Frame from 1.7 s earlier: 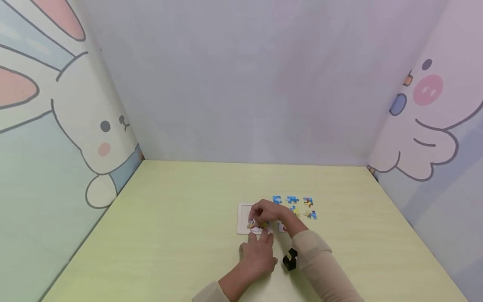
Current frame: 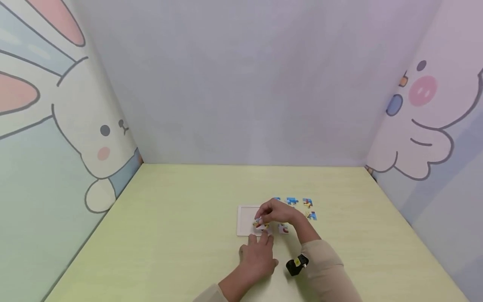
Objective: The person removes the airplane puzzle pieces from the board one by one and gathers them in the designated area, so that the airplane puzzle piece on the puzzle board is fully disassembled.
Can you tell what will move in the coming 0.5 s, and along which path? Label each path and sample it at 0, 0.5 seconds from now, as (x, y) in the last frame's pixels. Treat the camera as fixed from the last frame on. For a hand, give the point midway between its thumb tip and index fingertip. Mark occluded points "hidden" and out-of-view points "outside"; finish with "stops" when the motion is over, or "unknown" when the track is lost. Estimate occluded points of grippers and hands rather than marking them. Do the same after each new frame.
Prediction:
white, red and yellow puzzle piece: (260, 224) (275, 226)
right hand: (258, 224) (275, 223)

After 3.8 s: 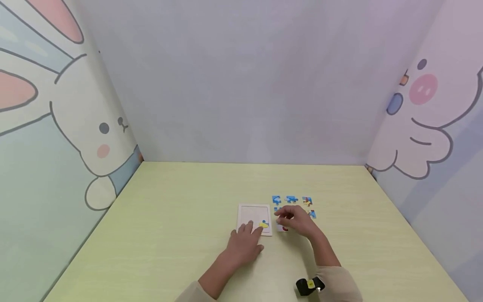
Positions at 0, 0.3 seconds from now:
left hand: (262, 242) (253, 236)

